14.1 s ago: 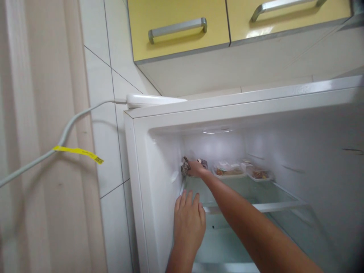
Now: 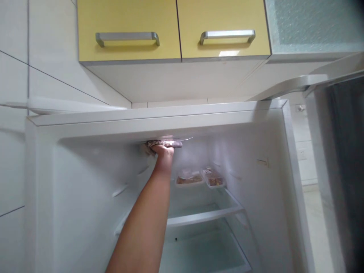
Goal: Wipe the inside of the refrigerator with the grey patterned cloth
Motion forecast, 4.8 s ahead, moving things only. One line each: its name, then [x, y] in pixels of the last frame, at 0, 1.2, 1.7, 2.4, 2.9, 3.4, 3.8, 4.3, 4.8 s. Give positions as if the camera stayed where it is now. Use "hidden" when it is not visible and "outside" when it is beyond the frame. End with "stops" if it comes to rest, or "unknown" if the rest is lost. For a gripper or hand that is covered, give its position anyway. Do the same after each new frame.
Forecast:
grey patterned cloth: hidden [134, 148] [205, 143] [219, 140] [202, 142] [207, 144] [233, 140] [180, 147] [147, 151]

